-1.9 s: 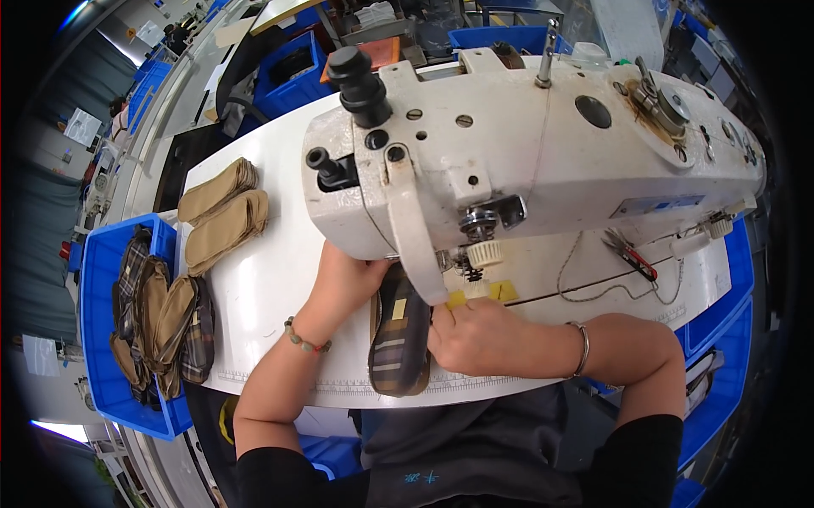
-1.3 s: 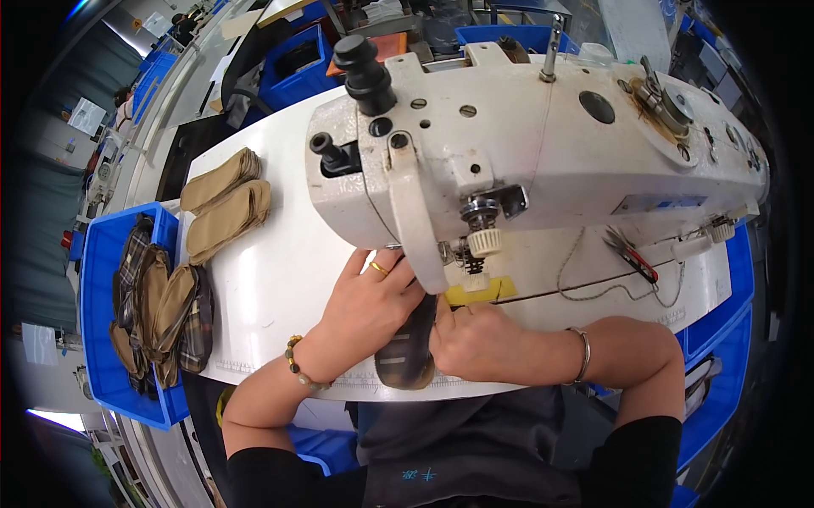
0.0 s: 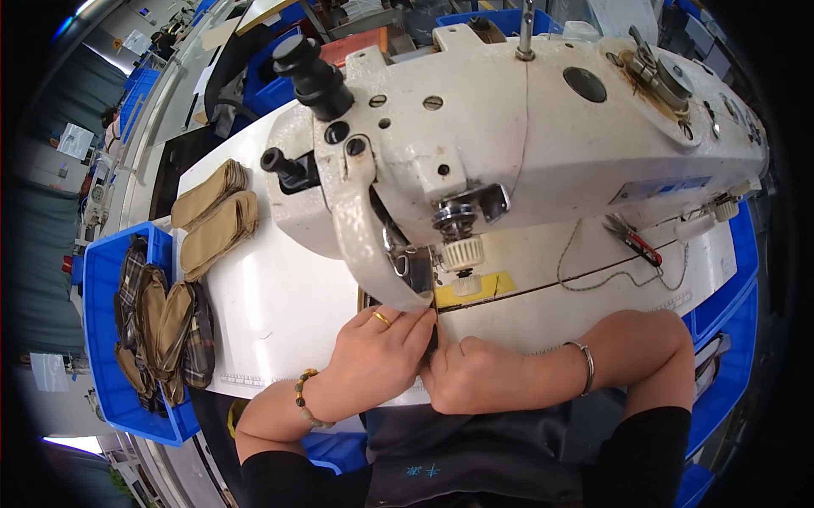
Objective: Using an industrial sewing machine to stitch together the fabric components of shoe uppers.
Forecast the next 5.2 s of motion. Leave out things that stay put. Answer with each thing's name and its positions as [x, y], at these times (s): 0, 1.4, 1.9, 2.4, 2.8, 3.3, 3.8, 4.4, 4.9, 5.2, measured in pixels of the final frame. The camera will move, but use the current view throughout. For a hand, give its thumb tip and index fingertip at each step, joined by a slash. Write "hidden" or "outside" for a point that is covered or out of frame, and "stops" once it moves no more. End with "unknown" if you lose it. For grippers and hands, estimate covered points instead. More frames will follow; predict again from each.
plaid fabric upper with tan lining: [404, 290] [412, 271] [409, 270] [405, 270] [402, 270] [409, 279] hidden hidden hidden hidden
left hand: [410, 349]/[427, 313] [409, 314]/[419, 300] [405, 284]/[414, 261] [395, 278]/[401, 257] [388, 276]/[400, 254] [414, 283]/[406, 265] [401, 255]/[400, 247] [417, 284]/[410, 275] [406, 260]/[406, 246] [403, 257]/[403, 226]
right hand: [448, 371]/[456, 360] [447, 348]/[444, 323] [447, 310]/[451, 307] [424, 266]/[436, 260] [429, 271]/[424, 262] [438, 284]/[431, 274] [448, 315]/[451, 312] [451, 327]/[457, 323] [445, 297]/[422, 269] [443, 290]/[421, 266]

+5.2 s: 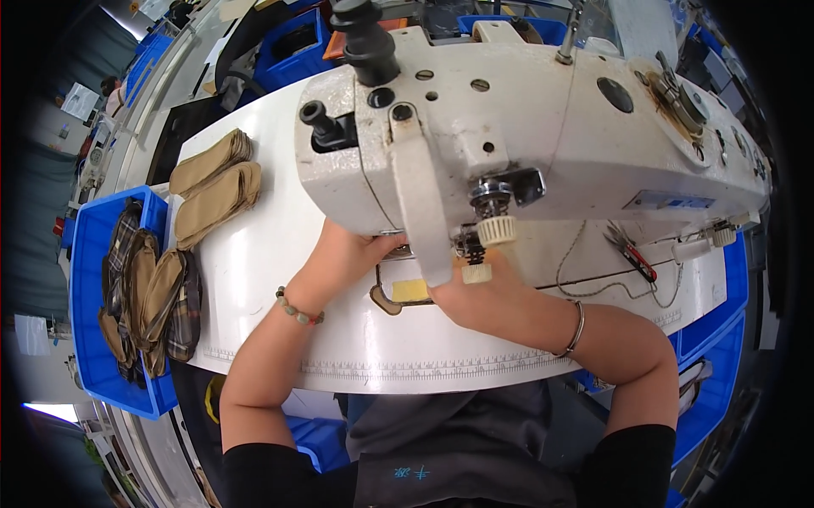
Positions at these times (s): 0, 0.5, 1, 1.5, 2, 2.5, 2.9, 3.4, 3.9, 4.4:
plaid fabric upper with tan lining: hidden hidden hidden hidden hidden [323, 174] [312, 220] [308, 218] [306, 240] [307, 255]
left hand: [403, 244]/[406, 213] [400, 247]/[407, 217] [399, 239]/[408, 215] [415, 248]/[411, 213] [411, 250]/[410, 218] [414, 241]/[413, 212] [410, 249]/[415, 222] [404, 245]/[411, 214] [414, 241]/[413, 206] [415, 229]/[402, 228]
right hand: [438, 282]/[419, 256] [434, 281]/[418, 255] [435, 279]/[419, 258] [453, 289]/[425, 263] [447, 276]/[444, 267] [454, 275]/[448, 267] [449, 279]/[436, 259] [444, 289]/[422, 262] [436, 288]/[421, 264] [440, 283]/[422, 252]

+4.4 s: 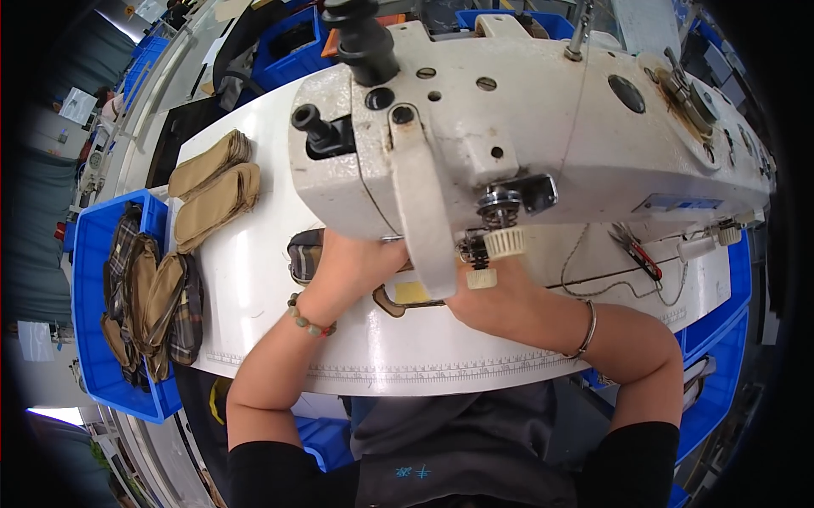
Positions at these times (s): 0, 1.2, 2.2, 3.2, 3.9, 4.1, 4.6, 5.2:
plaid fabric upper with tan lining: [309, 257] [396, 258] [316, 264] [389, 290] [372, 323] [374, 320] [384, 311] [407, 330]
left hand: [419, 230]/[405, 228] [380, 252]/[391, 234] [406, 275]/[418, 254] [397, 273]/[400, 263] [407, 269]/[407, 260] [403, 267]/[402, 261] [393, 259]/[399, 250] [409, 285]/[422, 272]
right hand: [445, 283]/[426, 252] [448, 286]/[446, 283] [444, 305]/[440, 294] [446, 288]/[429, 269] [444, 291]/[434, 273] [443, 291]/[429, 268] [443, 291]/[429, 268] [444, 332]/[447, 317]

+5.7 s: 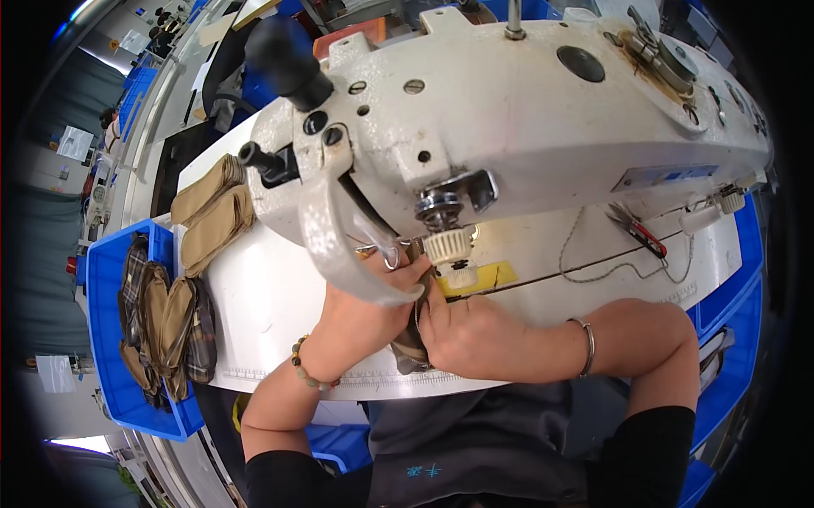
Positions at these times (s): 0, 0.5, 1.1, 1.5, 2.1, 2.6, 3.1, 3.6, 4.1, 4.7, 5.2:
plaid fabric upper with tan lining: [410, 324] [414, 289] [418, 299] [408, 295] [404, 267] [410, 271] [408, 255] [404, 253] [398, 275] [408, 279] [421, 268]
left hand: [409, 285]/[418, 273] [410, 303]/[421, 287] [412, 309]/[427, 293] [414, 282]/[414, 267] [406, 319]/[418, 293] [416, 310]/[425, 297] [414, 290]/[421, 278] [398, 280]/[411, 261] [389, 272]/[388, 259] [410, 278]/[413, 262] [400, 281]/[415, 265]
right hand: [444, 332]/[447, 309] [460, 339]/[458, 315] [459, 353]/[451, 323] [451, 329]/[439, 302] [449, 325]/[448, 306] [450, 345]/[441, 320] [449, 318]/[448, 301] [445, 302]/[454, 299] [445, 309]/[454, 300] stops

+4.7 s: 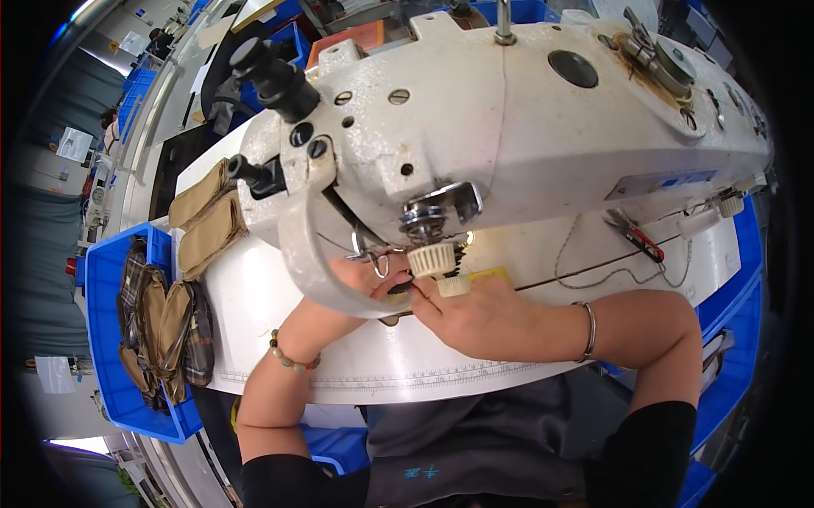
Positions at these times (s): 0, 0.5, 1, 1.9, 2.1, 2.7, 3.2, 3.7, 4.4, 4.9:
plaid fabric upper with tan lining: [402, 284] [415, 274] [409, 277] [397, 283] [400, 279] [410, 261] hidden hidden [323, 212] [325, 207]
left hand: [404, 284]/[407, 268] [394, 287]/[409, 271] [403, 267]/[399, 267] [405, 289]/[401, 256] [396, 294]/[397, 261] [394, 275]/[401, 250] [392, 270]/[399, 256] [387, 276]/[397, 258] [394, 274]/[402, 252] [397, 272]/[408, 259]
right hand: [441, 317]/[436, 305] [440, 319]/[433, 306] [437, 304]/[430, 297] [443, 309]/[454, 306] [442, 309]/[454, 305] [442, 310]/[449, 309] [444, 306]/[449, 302] [452, 282]/[458, 273] [434, 259]/[434, 249] [436, 266]/[432, 262]

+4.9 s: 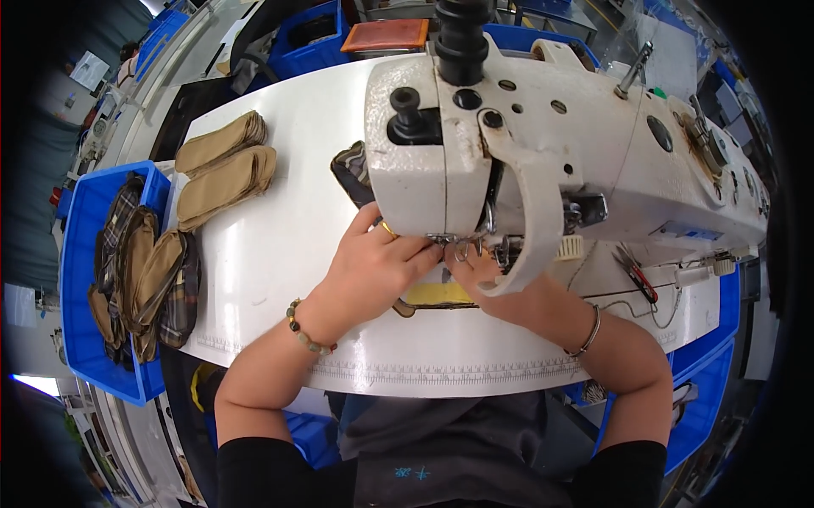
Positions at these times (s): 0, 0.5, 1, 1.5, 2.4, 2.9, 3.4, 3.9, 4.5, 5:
plaid fabric upper with tan lining: [357, 183] [346, 189] [333, 209] [324, 223] [321, 227] [325, 221] [412, 299] [713, 406] hidden hidden
tan oval fabric piece: [224, 184] [224, 184] [224, 184] [224, 184] [224, 184] [224, 184] [224, 184] [224, 184] [233, 174] [258, 207]
left hand: [417, 264]/[431, 253] [418, 269]/[432, 257] [413, 268]/[426, 250] [415, 260]/[428, 248] [409, 269]/[427, 256] [400, 257]/[414, 245] [444, 353]/[460, 346] [332, 284]/[328, 257] [239, 174]/[239, 163] [290, 207]/[284, 205]
right hand: [454, 266]/[452, 261] [467, 280]/[466, 279] [462, 290]/[455, 279] [459, 299]/[464, 295] [460, 291]/[460, 287] [459, 301]/[469, 299] [465, 325]/[469, 284] [698, 431]/[712, 425] [550, 350]/[551, 342] [454, 334]/[437, 327]

